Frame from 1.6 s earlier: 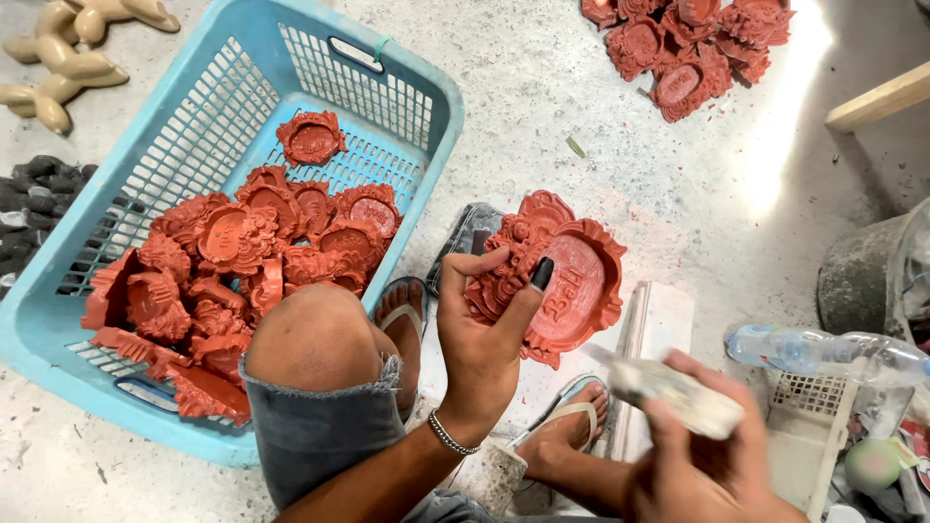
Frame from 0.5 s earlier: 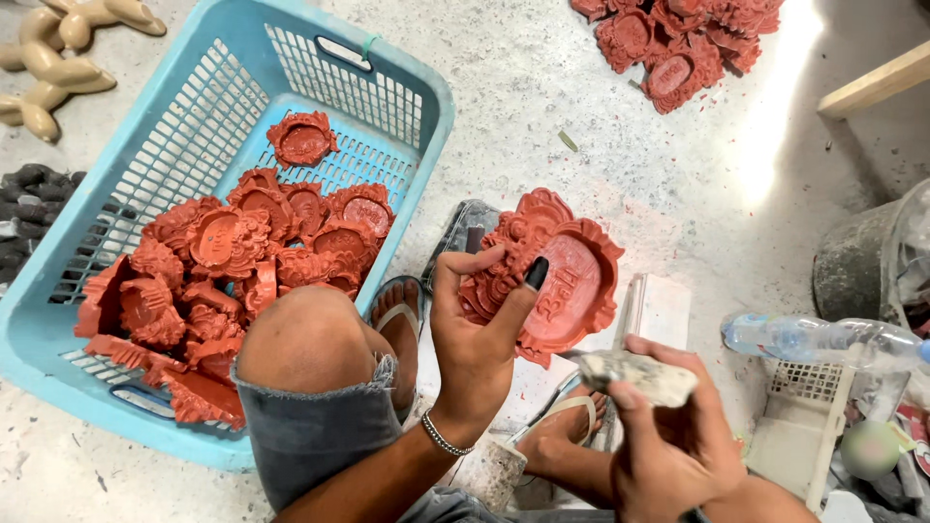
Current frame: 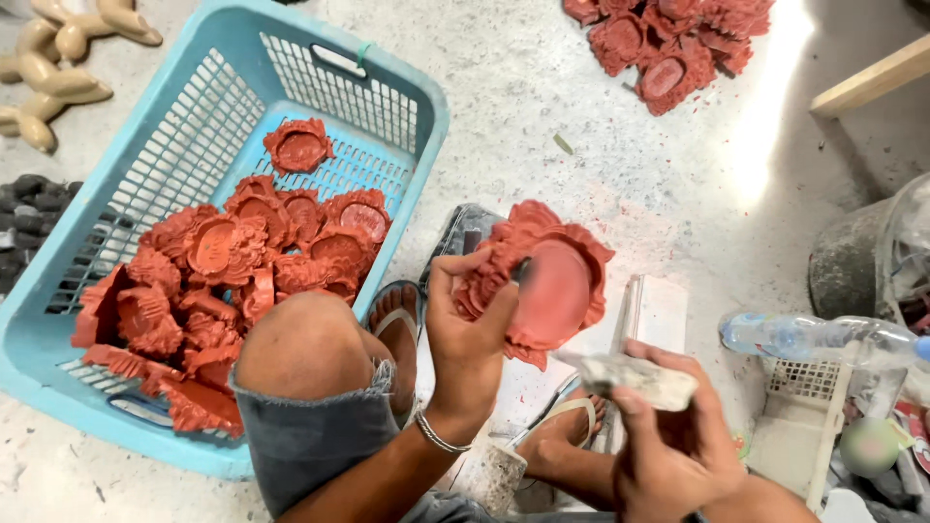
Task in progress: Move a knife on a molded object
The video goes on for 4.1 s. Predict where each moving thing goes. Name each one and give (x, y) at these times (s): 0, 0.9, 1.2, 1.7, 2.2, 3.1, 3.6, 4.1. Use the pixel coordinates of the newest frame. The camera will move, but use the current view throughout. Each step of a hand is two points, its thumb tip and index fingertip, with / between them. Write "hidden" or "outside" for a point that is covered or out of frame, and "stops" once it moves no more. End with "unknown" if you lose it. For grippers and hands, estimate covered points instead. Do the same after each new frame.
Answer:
red molded Bali ashtray: (535, 282) (556, 286) (535, 276) (523, 263) (525, 265) (529, 268) (539, 288) (558, 296)
knife with off-white handle: (632, 379) (639, 365) (605, 354) (636, 386) (638, 431) (594, 411) (597, 423) (679, 389)
left hand: (519, 282)/(489, 259) (525, 291)/(502, 272) (515, 284)/(489, 273) (500, 274)/(464, 258) (508, 277)/(472, 259) (503, 276)/(467, 257) (517, 281)/(489, 268) (531, 288)/(506, 275)
right hand: (636, 380)/(653, 357) (658, 393)/(682, 363) (628, 385)/(642, 358) (641, 415)/(676, 393) (641, 462)/(678, 456) (609, 444)/(632, 429) (620, 460)/(615, 415) (695, 409)/(739, 406)

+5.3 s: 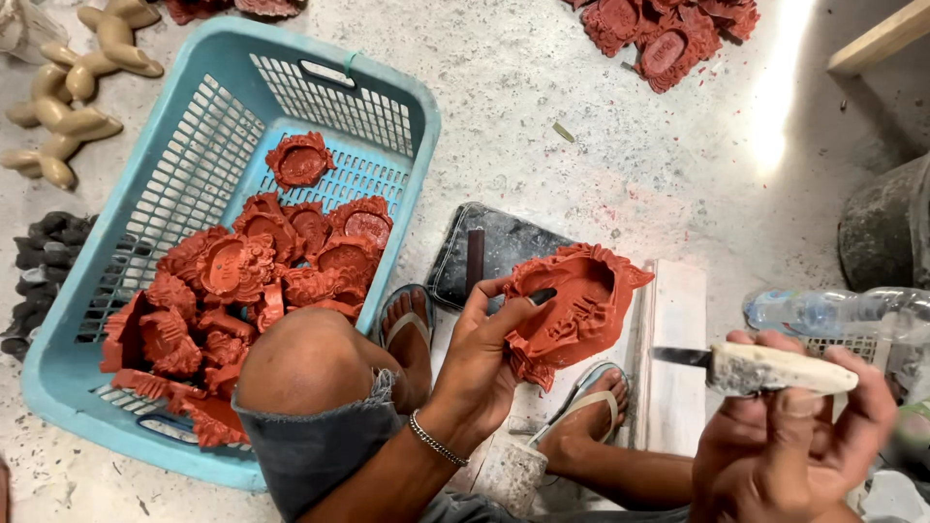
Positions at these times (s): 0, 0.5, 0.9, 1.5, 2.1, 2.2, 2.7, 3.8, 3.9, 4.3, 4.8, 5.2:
red molded Bali ashtray: (573, 311) (570, 307) (572, 310) (590, 321) (575, 290) (598, 304) (613, 346) (597, 360) (596, 360) (593, 375) (538, 289) (542, 284)
knife with off-white handle: (756, 369) (726, 378) (677, 375) (737, 411) (690, 374) (695, 370) (707, 388) (661, 377) (699, 392) (653, 376) (681, 374) (612, 410)
left hand: (536, 301)/(516, 282) (533, 300)/(513, 282) (535, 300)/(515, 282) (556, 327)/(534, 271) (572, 332)/(507, 244) (602, 357)/(552, 262) (606, 361)/(605, 314) (607, 370)/(567, 376) (608, 369)/(563, 376) (604, 389)/(579, 386) (509, 291)/(493, 269) (509, 293)/(493, 272)
right hand: (775, 396)/(814, 371) (732, 401)/(767, 373) (691, 407)/(726, 378) (765, 408)/(759, 353) (680, 351)/(669, 300) (657, 346)/(659, 303) (660, 363)/(662, 332) (678, 383)/(675, 345) (695, 399)/(681, 352) (673, 423)/(655, 386) (705, 373)/(709, 331) (601, 374)/(593, 363)

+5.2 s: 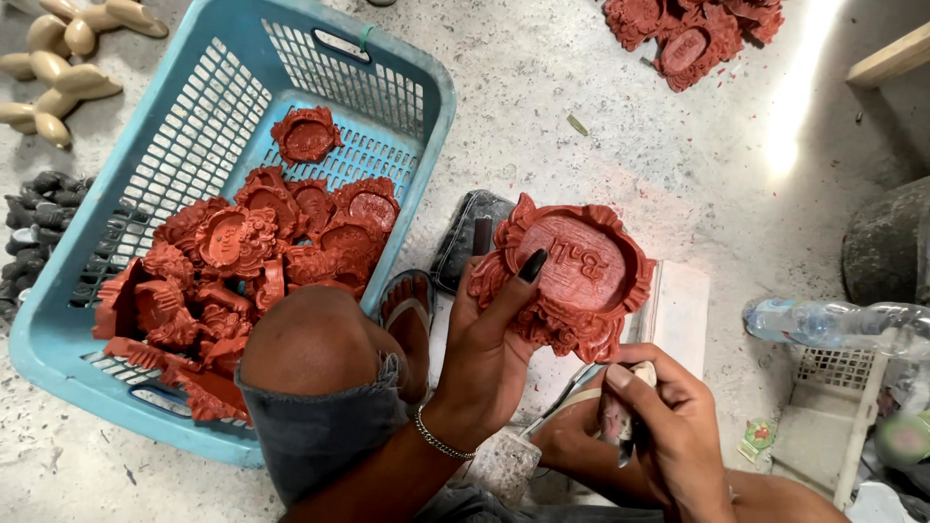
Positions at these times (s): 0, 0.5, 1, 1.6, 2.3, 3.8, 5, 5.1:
red molded Bali ashtray: (564, 276) (588, 300) (565, 301) (578, 309) (578, 314) (567, 304) stops
knife with off-white handle: (625, 408) (658, 408) (775, 438) (737, 445) (719, 426) (671, 421) (716, 405) (711, 411)
left hand: (530, 284)/(513, 261) (545, 298)/(534, 276) (529, 286)/(533, 266) (541, 292)/(539, 277) (541, 297)/(545, 295) (526, 289)/(530, 275) (519, 287)/(516, 266) (519, 283)/(517, 262)
right hand: (615, 371)/(607, 359) (663, 367)/(662, 380) (787, 458)/(826, 409) (735, 480)/(761, 434) (711, 461)/(757, 440) (658, 455)/(680, 399) (737, 425)/(777, 408) (730, 429)/(773, 411)

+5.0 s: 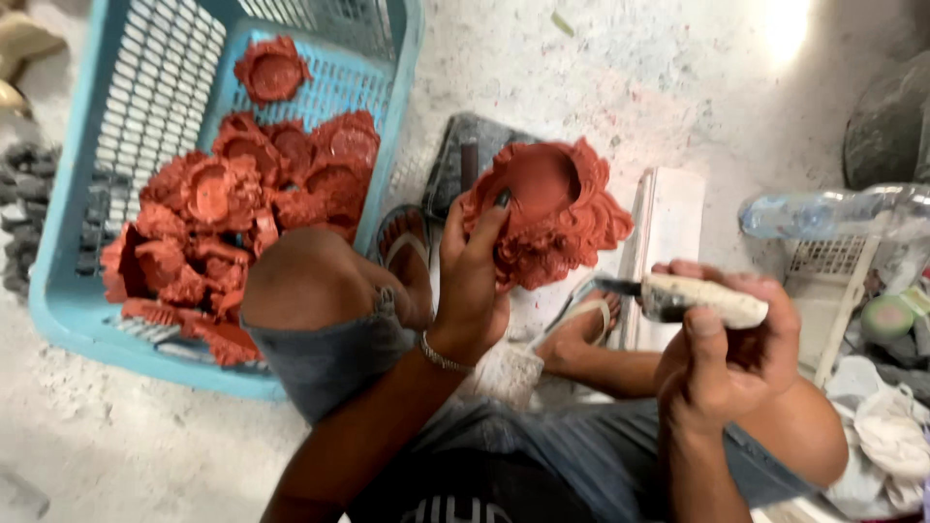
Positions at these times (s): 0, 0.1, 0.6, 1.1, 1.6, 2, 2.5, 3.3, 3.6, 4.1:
red molded Bali ashtray: (546, 215) (546, 218) (542, 215) (543, 215) (529, 197) (532, 206) (541, 212) (539, 210) (532, 204) (541, 208)
knife with off-white handle: (687, 298) (683, 304) (640, 326) (634, 326) (652, 298) (681, 281) (669, 313) (648, 313) (620, 354) (610, 344)
left hand: (499, 209)/(496, 188) (500, 205)/(496, 185) (496, 206)/(491, 186) (499, 209)/(499, 196) (493, 203)/(476, 187) (510, 209)/(500, 182) (508, 213)/(504, 205) (508, 216)/(497, 219) (497, 213)/(489, 203) (504, 221)/(499, 202)
right hand: (705, 314)/(743, 294) (699, 318)/(739, 297) (631, 341)/(677, 335) (618, 339)/(660, 337) (654, 318)/(694, 301) (692, 299)/(714, 273) (675, 337)/(712, 314) (644, 340)/(685, 320) (606, 372)/(647, 358) (588, 372)/(632, 352)

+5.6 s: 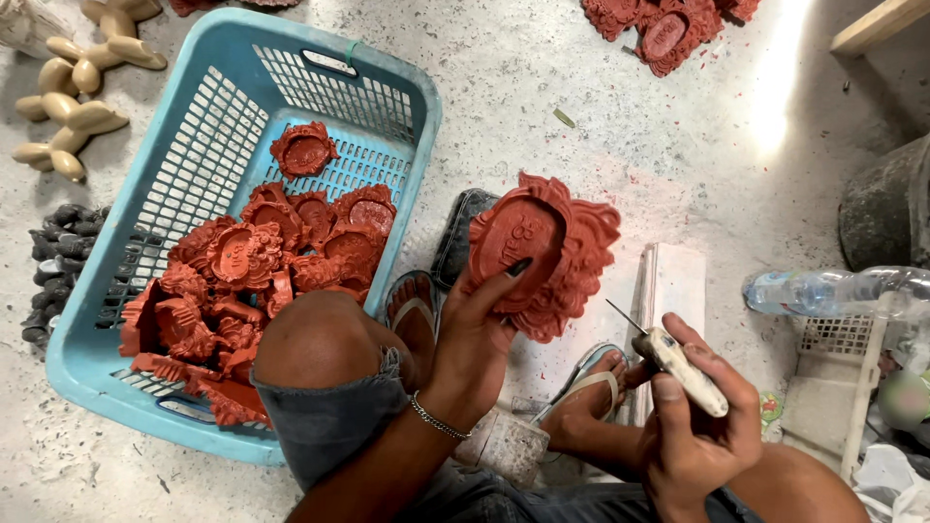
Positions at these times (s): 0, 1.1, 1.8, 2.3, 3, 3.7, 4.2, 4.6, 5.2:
red molded Bali ashtray: (542, 254) (523, 251) (546, 268) (554, 275) (522, 250) (511, 249) (516, 252) (547, 263) (568, 302)
knife with off-white handle: (674, 363) (633, 372) (697, 362) (699, 361) (699, 365) (633, 372) (643, 375) (768, 332) (822, 326)
left hand: (517, 278)/(508, 253) (507, 280)/(500, 245) (522, 286)/(522, 276) (526, 285)/(532, 275) (514, 278)/(506, 250) (501, 279)/(494, 255) (505, 280)/(499, 253) (524, 288)/(500, 243) (549, 306)/(534, 258)
right hand: (665, 378)/(694, 357) (608, 386)/(640, 367) (690, 384)/(724, 359) (699, 381)/(731, 356) (693, 385)/(723, 361) (628, 395)/(654, 371) (624, 387)/(650, 363) (786, 348)/(793, 317) (814, 339)/(850, 310)

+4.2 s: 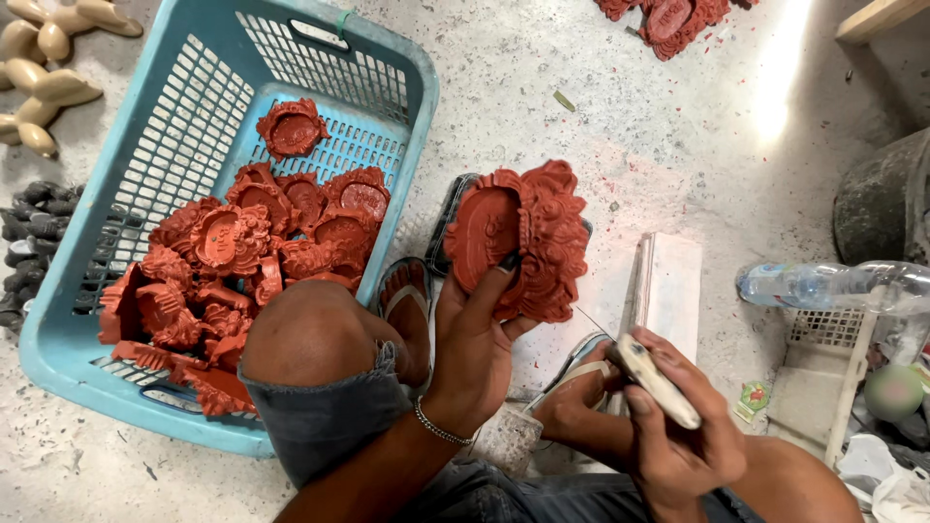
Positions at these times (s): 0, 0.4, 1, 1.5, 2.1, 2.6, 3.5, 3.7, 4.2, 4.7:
red molded Bali ashtray: (519, 243) (551, 255) (572, 296) (588, 326) (595, 342) (602, 323) (623, 344) (622, 344) (620, 339) (590, 315)
knife with off-white handle: (648, 373) (780, 332) (840, 329) (856, 283) (832, 284) (852, 294) (802, 362) (813, 355) (786, 329) (842, 239)
left hand: (507, 273)/(500, 243) (526, 282)/(502, 233) (553, 301)/(537, 249) (563, 317)/(572, 279) (571, 329)/(591, 290) (578, 329)/(569, 294) (564, 360)/(594, 326) (563, 362)/(594, 326) (573, 352)/(589, 323) (569, 305)/(561, 276)
right hand: (628, 386)/(656, 362) (799, 350)/(805, 316) (832, 343)/(871, 313) (884, 292)/(903, 236) (880, 292)/(888, 236) (872, 310)/(887, 264) (749, 373)/(830, 332) (753, 367)/(813, 335) (766, 351)/(834, 318) (869, 226)/(866, 209)

